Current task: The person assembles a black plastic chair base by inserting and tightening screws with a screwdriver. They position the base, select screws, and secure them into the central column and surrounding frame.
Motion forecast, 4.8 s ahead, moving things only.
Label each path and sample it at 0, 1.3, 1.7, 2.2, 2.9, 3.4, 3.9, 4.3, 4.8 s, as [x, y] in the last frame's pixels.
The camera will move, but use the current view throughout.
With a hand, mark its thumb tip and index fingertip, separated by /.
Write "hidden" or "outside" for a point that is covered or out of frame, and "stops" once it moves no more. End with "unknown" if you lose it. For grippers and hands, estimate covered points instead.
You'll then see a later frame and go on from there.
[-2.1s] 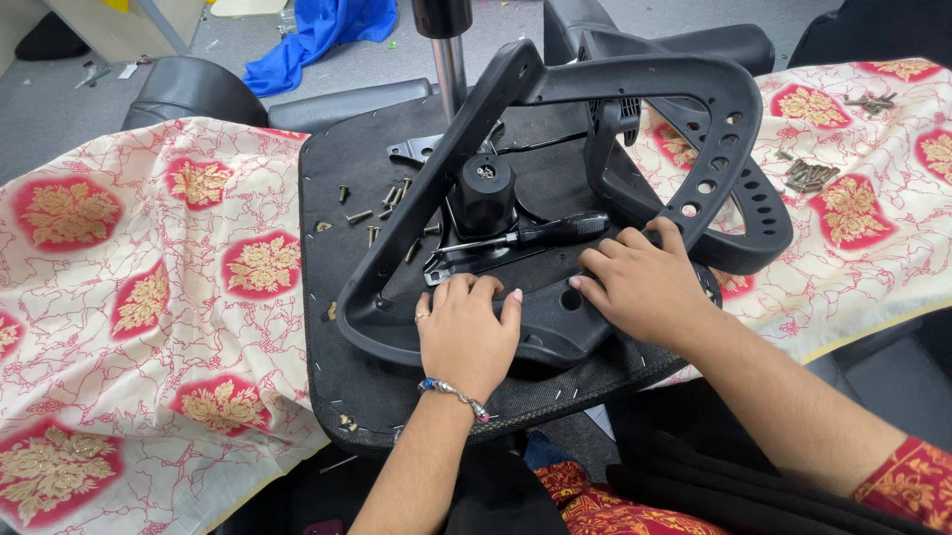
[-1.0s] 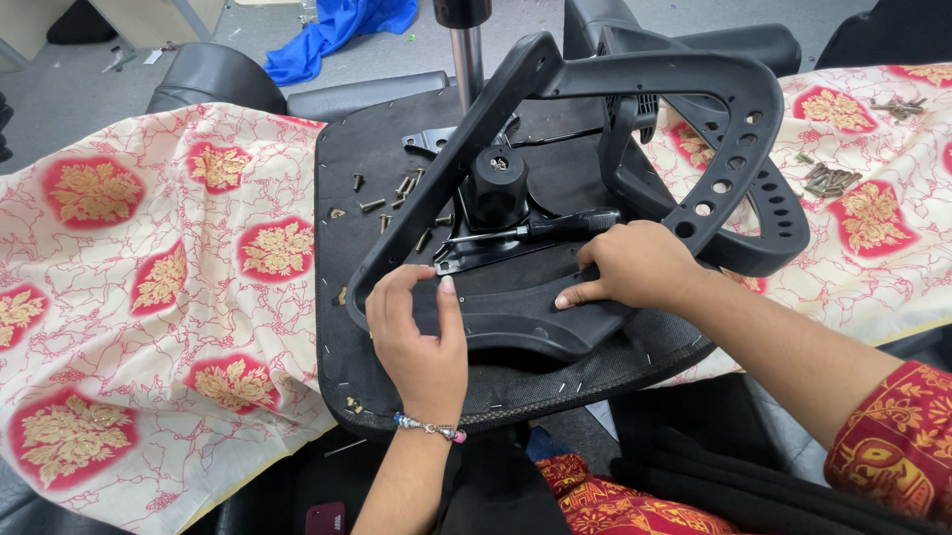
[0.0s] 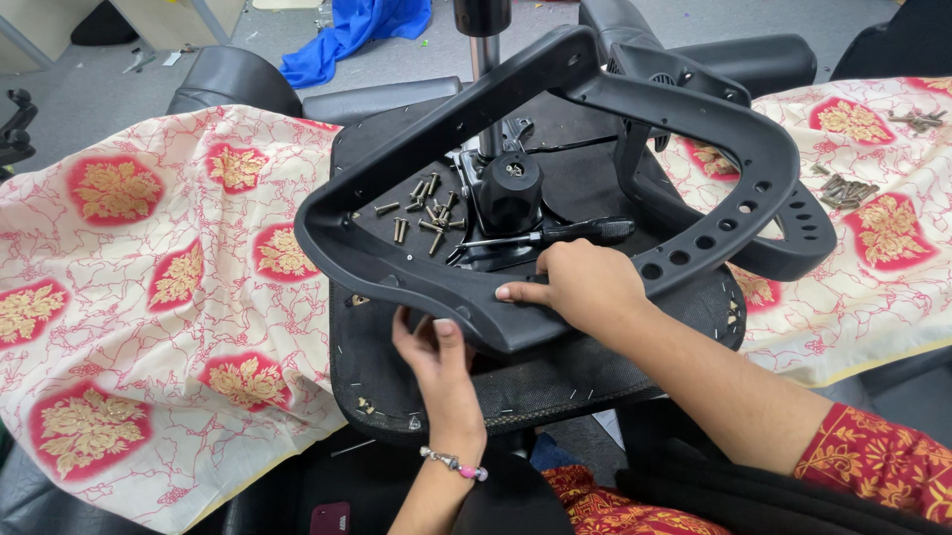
black plastic chair frame with a row of holes: [547, 193] [501, 244] [500, 241] [498, 245] [508, 243] [489, 243] [479, 248] [489, 264] [482, 260]
black-handled screwdriver: [553, 236] [553, 236] [553, 236] [553, 236] [553, 236] [540, 233] [538, 227] [522, 224] [529, 216]
left hand: [442, 322]/[409, 302] [386, 310]/[414, 308] [382, 310]/[411, 305] [403, 317]/[367, 306] [387, 300]/[371, 326] [282, 239]/[349, 246] [293, 243]/[337, 249] [293, 251]/[345, 252] [278, 253]/[342, 251]
right hand: [496, 301]/[548, 288] [442, 320]/[468, 324] [460, 325]/[487, 314] [543, 274]/[555, 267] [580, 258]/[568, 211] [571, 252]/[570, 224] [563, 245]/[559, 224] [530, 273]/[536, 249] [523, 251]/[521, 220]

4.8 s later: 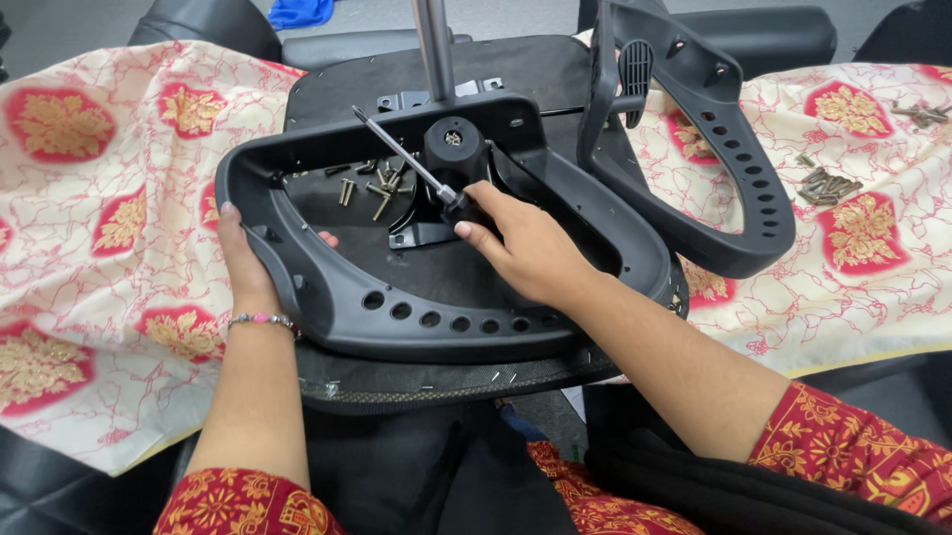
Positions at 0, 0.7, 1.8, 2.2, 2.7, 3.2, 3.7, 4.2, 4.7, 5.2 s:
black plastic chair frame with a row of holes: [442, 230] [441, 237] [467, 250] [469, 236] [465, 240] [445, 247] stops
black-handled screwdriver: [446, 195] [440, 203] [331, 90] [284, 134] [257, 124] [211, 90] [187, 114] [188, 118] [193, 117] [170, 106]
left hand: [221, 205]/[294, 209] [238, 204]/[305, 210] [242, 202]/[309, 215] [250, 196]/[309, 213] [242, 197]/[308, 220] [221, 202]/[300, 224] [217, 208]/[294, 226] [219, 206]/[298, 225] [222, 203]/[300, 221] [233, 200]/[301, 217]
right hand: [461, 229]/[466, 195] [483, 255]/[491, 213] [359, 210]/[367, 140] [323, 193]/[331, 177] [328, 197]/[328, 147] [290, 153]/[297, 123] [283, 171]/[288, 137] [282, 172]/[284, 145] [283, 174]/[286, 147] [246, 168]/[255, 107]

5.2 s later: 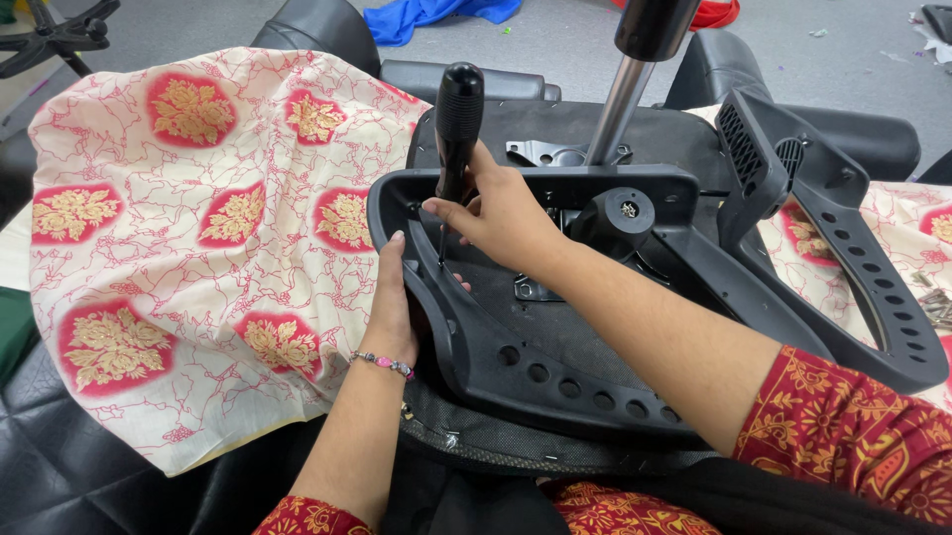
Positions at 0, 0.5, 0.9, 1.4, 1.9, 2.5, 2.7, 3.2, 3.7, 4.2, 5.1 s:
black-handled screwdriver: [452, 160] [432, 140] [444, 141] [452, 144] [452, 156] [461, 168] [453, 165] [484, 164] [463, 154] [465, 160] [438, 162]
right hand: [430, 208]/[447, 149] [432, 152]/[412, 167] [429, 175]/[436, 172] [419, 173]/[422, 171] [430, 196]/[425, 185] [452, 191]/[428, 183] [441, 198]/[433, 194] [447, 190]/[454, 181] [453, 178]/[437, 188] [429, 185]/[443, 174] [415, 199]/[423, 177]

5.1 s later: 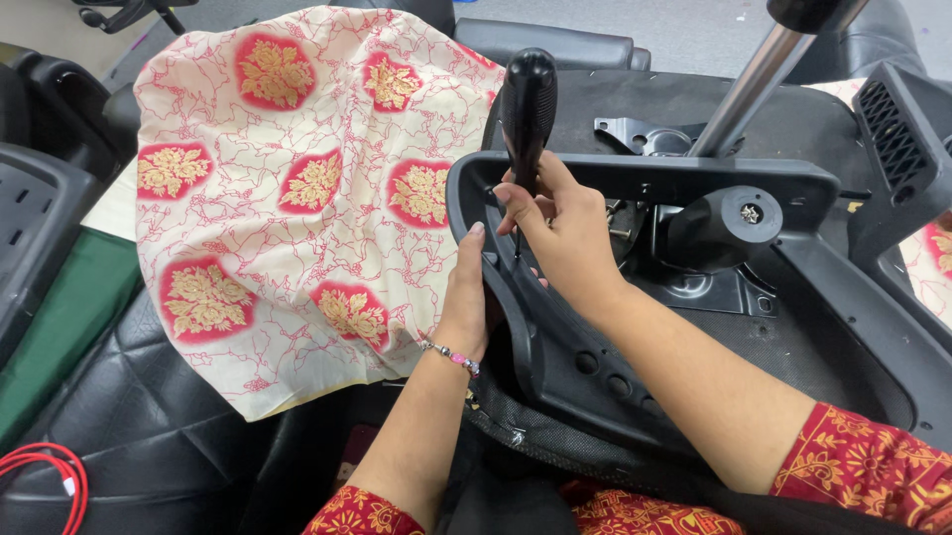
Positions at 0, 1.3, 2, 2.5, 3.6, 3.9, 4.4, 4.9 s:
black-handled screwdriver: [525, 149] [528, 159] [525, 149] [512, 164] [518, 157] [538, 147] [544, 140] [534, 158]
right hand: [497, 191]/[505, 165] [506, 200]/[511, 175] [523, 178]/[497, 181] [496, 200]/[511, 178] [499, 202]/[517, 189] [504, 187]/[543, 183] [547, 171]/[518, 162] [532, 209]/[523, 160]

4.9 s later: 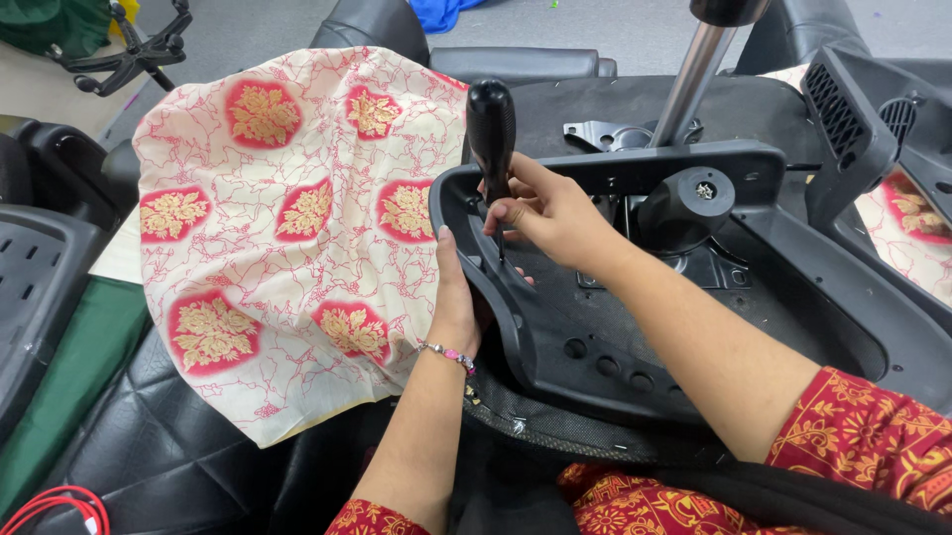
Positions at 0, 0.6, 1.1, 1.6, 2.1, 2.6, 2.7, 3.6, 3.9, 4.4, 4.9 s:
black plastic chair frame with a row of holes: [672, 287] [676, 288] [675, 287] [694, 282] [697, 290] [692, 289] [688, 287] [683, 289] stops
black-handled screwdriver: [494, 163] [569, 229] [518, 296] [521, 293] [557, 248] [542, 191] [524, 183] [556, 173] [543, 197] [497, 175] [495, 164]
left hand: [436, 229]/[503, 232] [450, 225]/[504, 243] [446, 224]/[506, 243] [459, 225]/[506, 236] [478, 228]/[518, 243] [466, 227]/[520, 249] [460, 226]/[511, 247] [458, 231]/[500, 232] stops
right hand: [496, 209]/[485, 166] [496, 229]/[518, 229] [516, 285]/[498, 271] [550, 284]/[514, 262] [534, 254]/[527, 246] [538, 223]/[541, 202] [545, 235]/[539, 228] [517, 239]/[528, 210] [508, 250]/[506, 232] [487, 252]/[500, 245] [491, 246]/[499, 235]

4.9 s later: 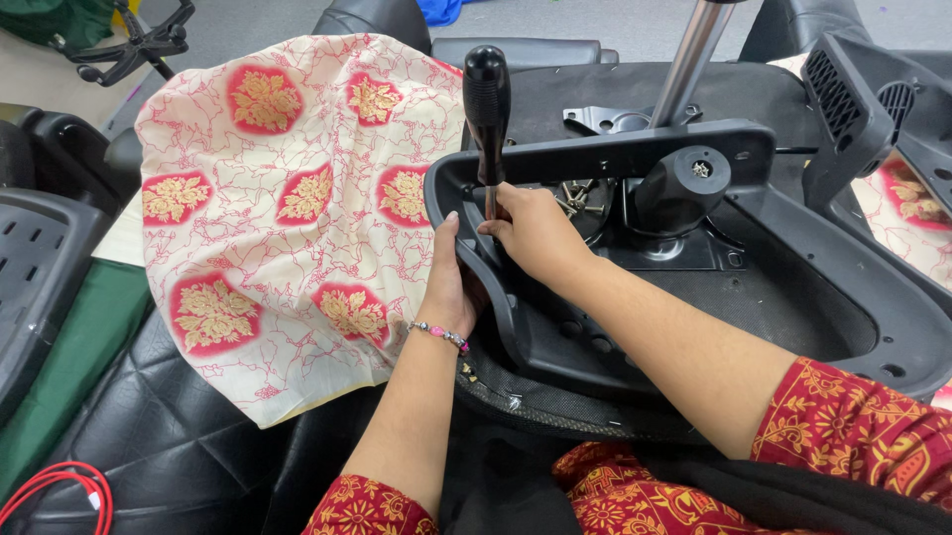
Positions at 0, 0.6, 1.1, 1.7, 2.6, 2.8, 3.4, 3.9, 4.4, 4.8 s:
black plastic chair frame with a row of holes: [672, 265] [669, 261] [661, 250] [665, 243] [676, 261] stops
black-handled screwdriver: [489, 141] [551, 131] [548, 140] [500, 143] [473, 152] [467, 151] [505, 135] [517, 135] [481, 145] [474, 146]
right hand: [485, 224]/[493, 213] [508, 207]/[515, 194] [507, 204]/[514, 195] [491, 210]/[498, 197] [487, 218]/[500, 210] [486, 218]/[492, 185] [490, 193]/[494, 198] [485, 193]/[505, 156] [482, 179]/[473, 163] [476, 188]/[458, 172]

